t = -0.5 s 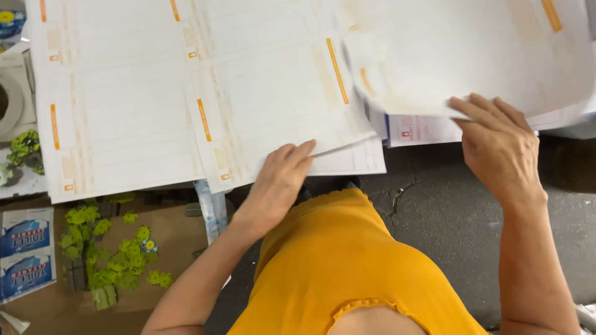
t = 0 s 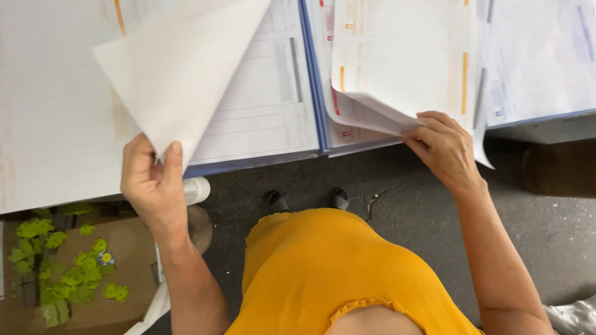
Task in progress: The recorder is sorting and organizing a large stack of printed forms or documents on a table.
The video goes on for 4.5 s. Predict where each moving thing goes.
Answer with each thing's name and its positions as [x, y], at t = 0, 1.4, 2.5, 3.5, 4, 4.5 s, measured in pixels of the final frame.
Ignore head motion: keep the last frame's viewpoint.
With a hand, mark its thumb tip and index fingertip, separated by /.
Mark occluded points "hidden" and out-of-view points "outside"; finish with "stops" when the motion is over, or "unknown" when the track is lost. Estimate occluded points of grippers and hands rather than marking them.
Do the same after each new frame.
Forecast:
bunch of orange-marked printed forms: [405, 58] outside outside outside outside outside
bunch of orange-marked printed forms: [158, 79] [453, 14] [566, 7] [530, 34] [563, 59] hidden
left hand: [176, 143]/[169, 140] [448, 85]/[442, 82] [591, 78]/outside [536, 80]/[524, 92] [586, 86]/outside outside
right hand: [409, 136]/[409, 130] [595, 91]/[595, 84] outside outside outside outside

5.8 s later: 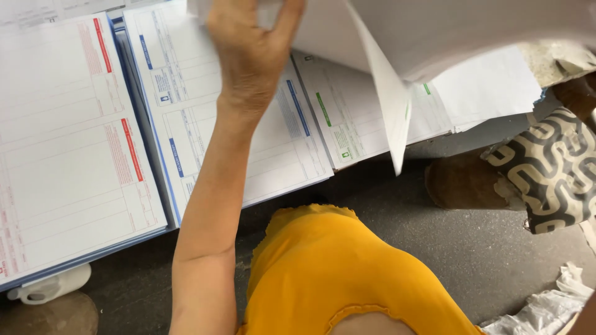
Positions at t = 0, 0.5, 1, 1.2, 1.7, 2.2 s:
bunch of orange-marked printed forms: [419, 37] [406, 34] [396, 32] [391, 31] [352, 21] [346, 19]
left hand: outside [257, 17]/[141, 17] outside [239, 19]/outside [191, 75]/[154, 49] [226, 79]/[193, 56]

